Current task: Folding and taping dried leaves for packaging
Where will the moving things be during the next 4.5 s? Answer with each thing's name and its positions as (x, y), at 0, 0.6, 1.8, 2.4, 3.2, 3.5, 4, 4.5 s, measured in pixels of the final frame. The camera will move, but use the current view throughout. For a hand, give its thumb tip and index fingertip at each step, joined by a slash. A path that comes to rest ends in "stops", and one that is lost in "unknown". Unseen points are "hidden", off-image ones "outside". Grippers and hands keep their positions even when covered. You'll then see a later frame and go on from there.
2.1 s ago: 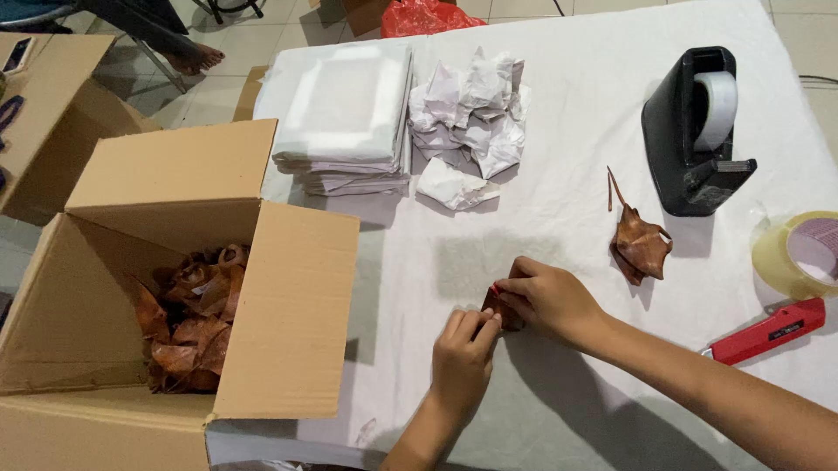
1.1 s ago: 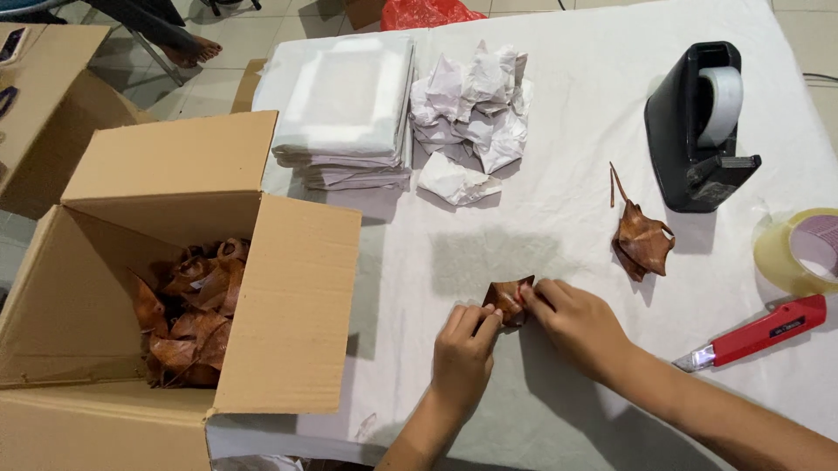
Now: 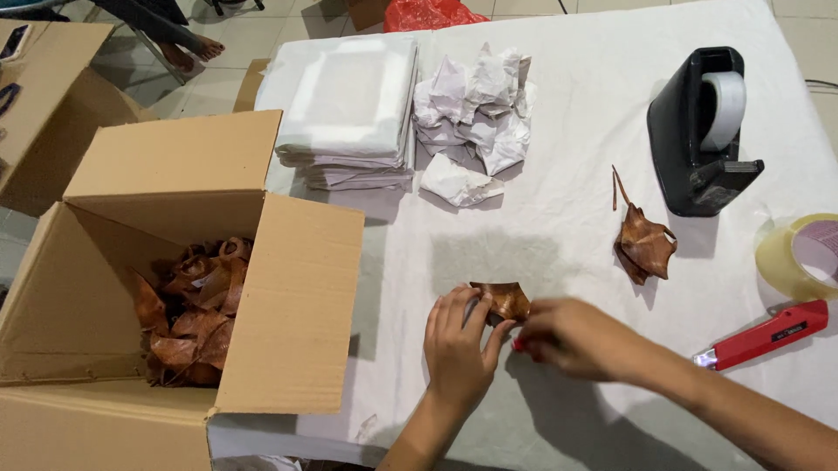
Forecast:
red polishing cloth: (526, 347) (522, 305) (508, 309) (495, 286) (506, 307) (522, 294) (524, 282) (517, 314)
left hand: (510, 321)/(492, 298) (484, 328)/(506, 302) (498, 322)/(497, 291) stops
right hand: (531, 352)/(522, 350) (530, 305)/(518, 300) (512, 325)/(505, 312) (502, 280)/(495, 279) (529, 336)/(507, 306) (537, 329)/(521, 293) (539, 314)/(523, 285) (534, 332)/(512, 310)

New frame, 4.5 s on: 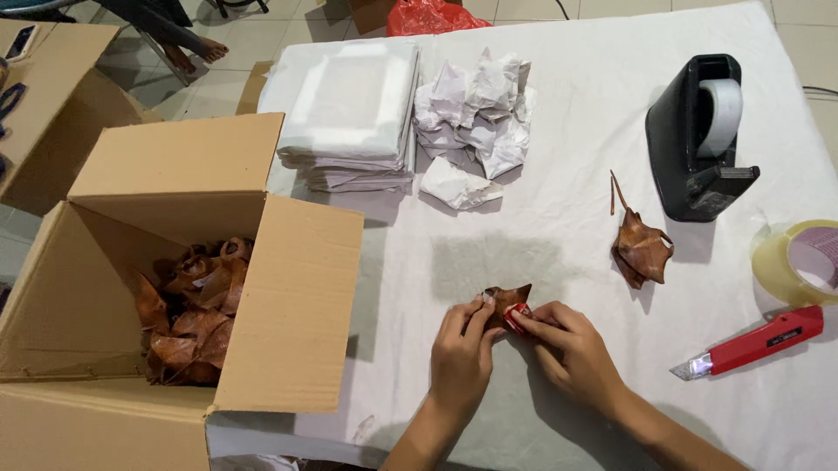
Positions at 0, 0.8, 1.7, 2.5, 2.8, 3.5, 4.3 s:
red polishing cloth: (516, 317) (506, 291) (520, 288) (520, 289) (514, 313) (518, 329) (501, 304)
right hand: (533, 335)/(511, 313) (507, 305)/(500, 280) (547, 309)/(525, 278) (527, 314)/(519, 273) (512, 341)/(507, 299) (523, 343)/(512, 322) (510, 314)/(500, 293)

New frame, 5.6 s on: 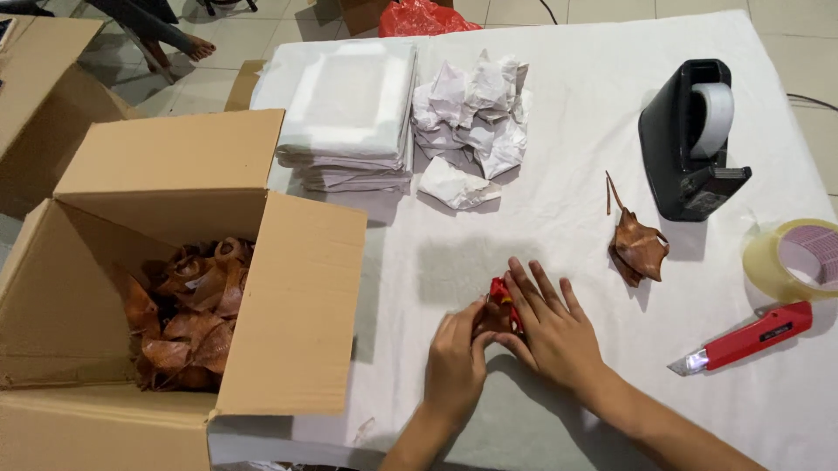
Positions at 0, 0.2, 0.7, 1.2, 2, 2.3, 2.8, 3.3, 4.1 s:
brown wooden manta ray figurine: (494, 315) (495, 319) (488, 318) (489, 319) (468, 311) (478, 346) (475, 325) (478, 316) (486, 328)
red polishing cloth: (503, 296) (506, 301) (504, 313) (512, 317) (486, 356) (481, 343) (477, 314) (492, 313) (513, 302)
left hand: (486, 332)/(483, 300) (486, 331)/(484, 298) (488, 332)/(478, 308) (495, 330)/(481, 296) (459, 312)/(474, 308) (482, 328)/(481, 316) (468, 324)/(462, 287) (476, 337)/(456, 287) (487, 340)/(486, 332)
right hand: (496, 336)/(506, 275) (495, 355)/(511, 284) (503, 360)/(508, 303) (514, 326)/(514, 320) (480, 385)/(472, 324) (467, 386)/(466, 310) (482, 338)/(474, 290) (505, 334)/(493, 297) (526, 300)/(503, 302)

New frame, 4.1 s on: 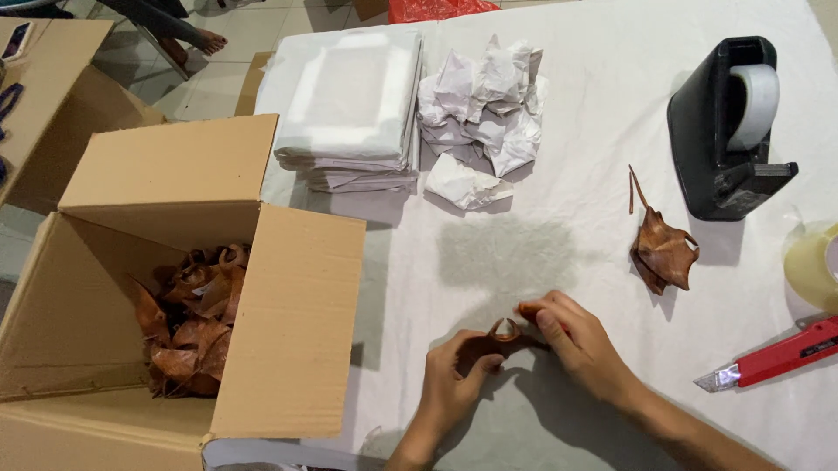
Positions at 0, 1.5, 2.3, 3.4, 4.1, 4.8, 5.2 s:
red polishing cloth: (526, 314) (540, 336) (524, 340) (531, 331) (531, 361) (531, 342) (543, 312)
left hand: (498, 355)/(498, 346) (489, 342)/(484, 353) (487, 344)/(488, 350) (491, 344)/(481, 363) (491, 351)/(491, 355) (470, 351)/(477, 358) (498, 351)/(494, 332)
right hand: (540, 314)/(517, 312) (514, 331)/(505, 315) (510, 339)/(494, 326) (514, 333)/(513, 320) (521, 333)/(494, 339) (530, 346)/(505, 329) (556, 323)/(525, 296)

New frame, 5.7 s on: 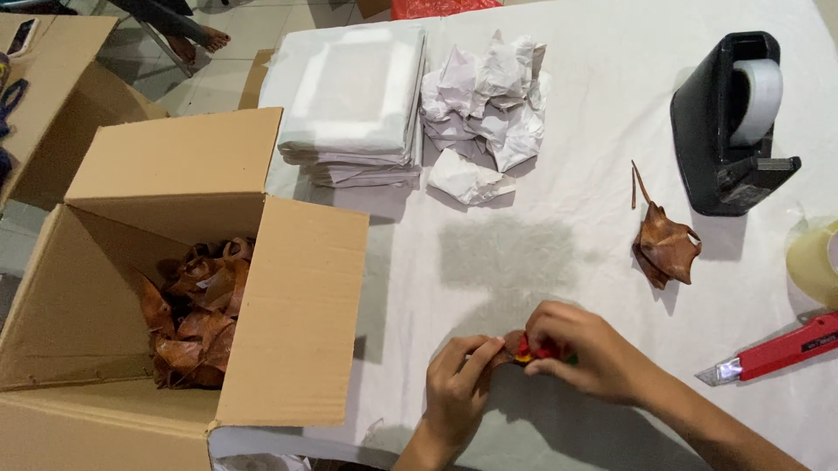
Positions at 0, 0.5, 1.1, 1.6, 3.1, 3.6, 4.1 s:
brown wooden manta ray figurine: (509, 347) (489, 330) (552, 272) (653, 229) stops
red polishing cloth: (538, 348) (524, 322) (600, 291) (714, 255) (471, 331) hidden hidden
brown wooden manta ray figurine: (156, 307) (156, 307) (156, 307) (156, 307) (156, 307) (156, 307) (159, 291)
left hand: (500, 352)/(501, 343) (472, 332)/(487, 329) (455, 325)/(469, 336) (468, 332)/(478, 343) (484, 408)/(501, 391) (51, 433)/(114, 410) (188, 282)/(156, 300)
right hand: (522, 368)/(537, 357) (515, 334)/(501, 309) (587, 276)/(585, 305) (688, 220)/(692, 276) (497, 351)/(479, 332) unknown

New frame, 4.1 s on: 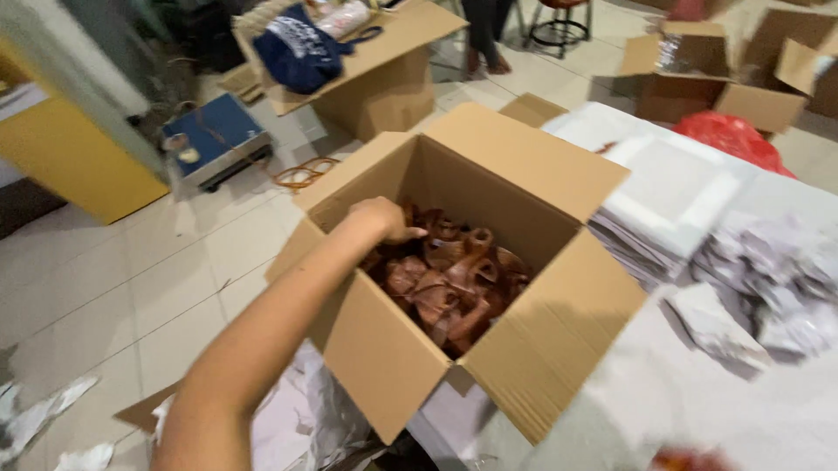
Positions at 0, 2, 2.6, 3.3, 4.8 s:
red polishing cloth: hidden hidden (764, 460) (721, 467) (734, 452)
brown wooden manta ray figurine: (405, 225) outside outside (709, 460) (712, 465)
left hand: (428, 234)/(391, 228) outside outside/(714, 470) (658, 467)/(685, 437) (646, 458)/(688, 444)

